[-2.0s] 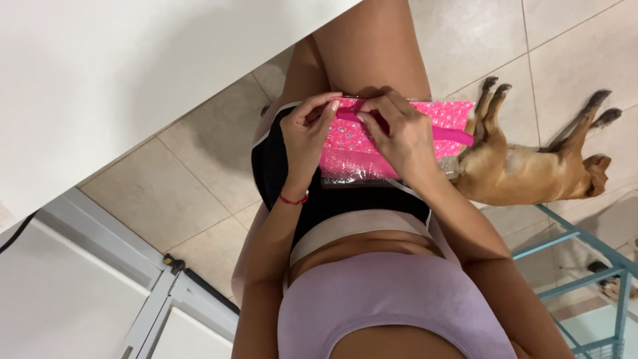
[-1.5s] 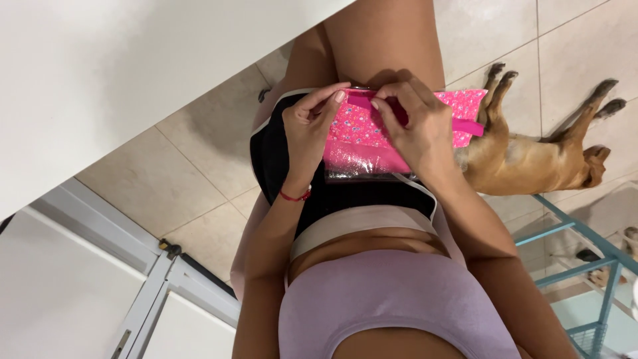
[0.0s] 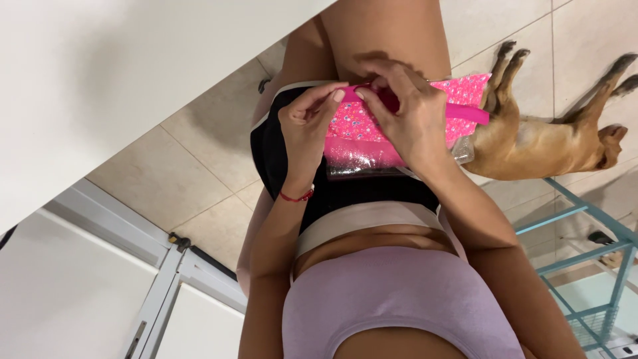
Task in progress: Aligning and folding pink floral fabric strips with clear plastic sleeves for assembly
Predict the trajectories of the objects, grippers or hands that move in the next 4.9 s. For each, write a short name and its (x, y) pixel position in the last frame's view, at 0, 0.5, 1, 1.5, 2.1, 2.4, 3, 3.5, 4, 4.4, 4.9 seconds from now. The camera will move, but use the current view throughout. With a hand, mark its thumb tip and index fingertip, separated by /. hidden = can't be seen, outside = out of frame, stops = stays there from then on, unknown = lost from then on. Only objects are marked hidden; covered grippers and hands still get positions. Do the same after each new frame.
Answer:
pink floral fabric with clear plastic sleeve: (385, 130) (385, 130) (389, 127) (393, 126) (395, 128) (393, 127) (410, 128) (409, 112) (405, 109) stops
magenta zipper strip: (415, 104) (416, 102) (418, 102) (423, 101) (420, 101) (426, 101) (464, 84) (414, 57) (409, 58) stops
left hand: (341, 93)/(346, 85) (343, 93)/(345, 80) (343, 93)/(347, 90) (345, 96)/(347, 96) (339, 94)/(342, 90) (340, 97)/(340, 94) (368, 95)/(367, 92) (351, 77)/(353, 73) stops
right hand: (358, 88)/(364, 71) (359, 85)/(365, 82) (381, 93)/(391, 83) (378, 93)/(386, 81) (383, 89)/(390, 83) (385, 88)/(390, 85) (421, 83)/(421, 78) outside outside outside outside

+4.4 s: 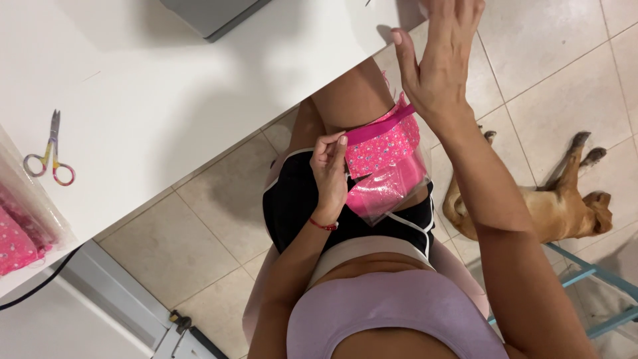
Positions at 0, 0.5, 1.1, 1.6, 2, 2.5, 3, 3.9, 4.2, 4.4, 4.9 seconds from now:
pink floral fabric with clear plastic sleeve: (385, 161) (384, 160) (385, 161) (385, 160) (378, 169) (388, 156) (396, 151) (393, 153) (391, 158) stops
magenta zipper strip: (382, 127) (380, 127) (384, 126) (392, 123) (390, 123) (396, 117) stops
left hand: (342, 141)/(342, 138) (341, 140)/(342, 138) (342, 140)/(342, 137) (345, 142)/(345, 139) (348, 141)/(348, 136) (351, 143)/(349, 137) (355, 145)/(352, 140) (344, 152)/(345, 147) stops
right hand: (395, 28)/outside (386, 42)/outside (420, 27)/outside (443, 27)/(449, 50) (362, 146)/(362, 144) (358, 151)/(361, 147) (358, 150)/(360, 146) (353, 153)/(360, 150) stops

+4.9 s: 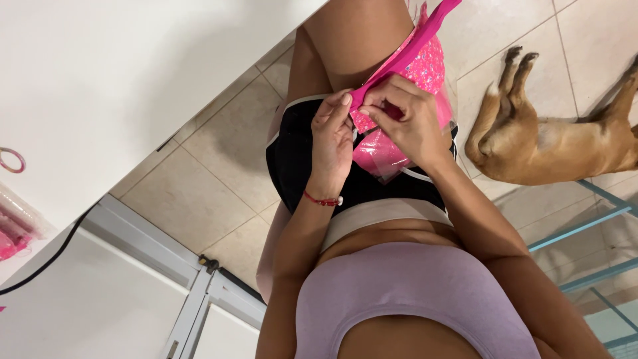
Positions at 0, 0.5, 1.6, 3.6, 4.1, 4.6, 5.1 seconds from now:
pink floral fabric with clear plastic sleeve: (401, 108) (402, 109) (385, 119) (395, 107) (381, 117) (392, 109) (401, 102)
magenta zipper strip: (409, 54) (411, 53) (394, 74) (406, 56) (409, 51) (409, 51) (414, 48)
right hand: (357, 111)/(362, 106) (360, 112)/(369, 106) (364, 97)/(365, 67) unknown

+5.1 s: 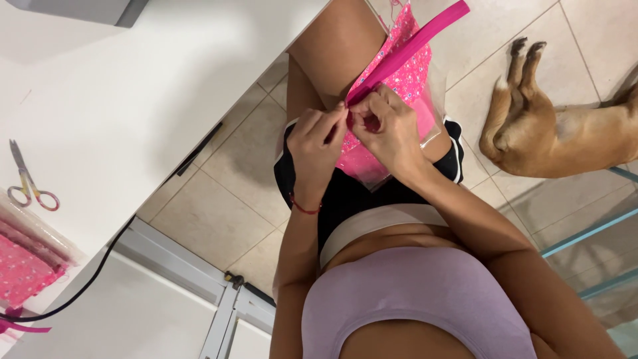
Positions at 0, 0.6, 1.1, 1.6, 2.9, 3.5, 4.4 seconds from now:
pink floral fabric with clear plastic sleeve: (391, 112) (389, 112) (386, 119) (387, 121) (377, 128) (376, 135) (377, 117)
magenta zipper strip: (397, 60) (393, 63) (387, 69) (385, 72) (381, 70) (387, 88) (380, 72)
left hand: (342, 108)/(345, 107) (342, 109)/(339, 104) (341, 116)/(342, 111) (350, 116)/(351, 109) (345, 108)/(347, 103) (352, 117)/(347, 108) (349, 87)/(351, 83)
right hand: (356, 117)/(356, 111) (354, 118)/(353, 111) (357, 120)/(358, 115) (356, 119)/(359, 113) (351, 94)/(351, 84) (363, 113)/(363, 103) outside

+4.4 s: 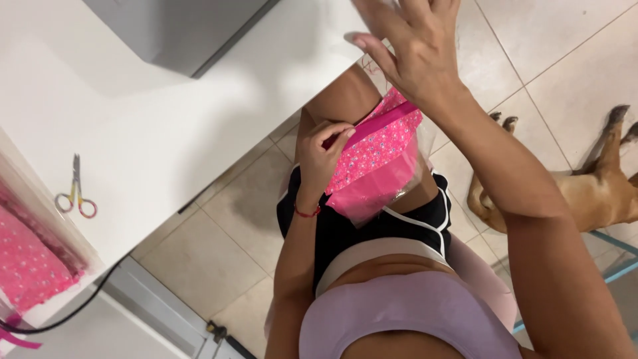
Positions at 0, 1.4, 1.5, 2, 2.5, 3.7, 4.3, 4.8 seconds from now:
magenta zipper strip: (379, 122) (387, 116) (387, 117) (387, 116) (378, 119) (373, 119) (374, 121) (388, 172)
left hand: (353, 132)/(355, 129) (351, 132)/(353, 127) (352, 133)/(354, 128) (353, 136)/(356, 130) (348, 134)/(351, 123) (351, 131)/(350, 128) (356, 133)/(357, 130) (369, 174)/(373, 170)
right hand: (351, 39)/(358, 7) (361, 147)/(361, 141) (361, 146)/(361, 141) (363, 145)/(363, 140) (360, 147)/(362, 144) (372, 121)/(374, 113) (369, 127)/(364, 120) (397, 170)/(398, 163)

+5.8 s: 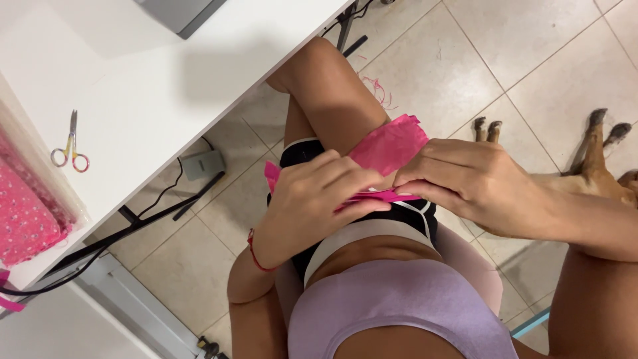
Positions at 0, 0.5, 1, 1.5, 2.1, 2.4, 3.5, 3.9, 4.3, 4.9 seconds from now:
magenta zipper strip: (389, 196) (398, 184) (400, 183) (393, 189) (393, 191) (396, 191) (381, 119) (381, 121) (380, 122) (370, 115)
left hand: (393, 198)/(373, 186) (383, 178)/(378, 187) (384, 178)/(383, 183) (385, 193)/(379, 188) (385, 195)/(380, 188) (383, 194)/(381, 190) (362, 128)/(361, 125) (363, 131)/(362, 127) (362, 130)/(361, 128) (353, 130)/(351, 126)
right hand: (405, 199)/(397, 184) (411, 194)/(412, 172) (404, 195)/(404, 178) (405, 193)/(406, 184) (405, 198)/(406, 185) (407, 196)/(409, 186) (334, 1)/outside (358, 0)/outside (343, 11)/outside (374, 23)/(371, 30)

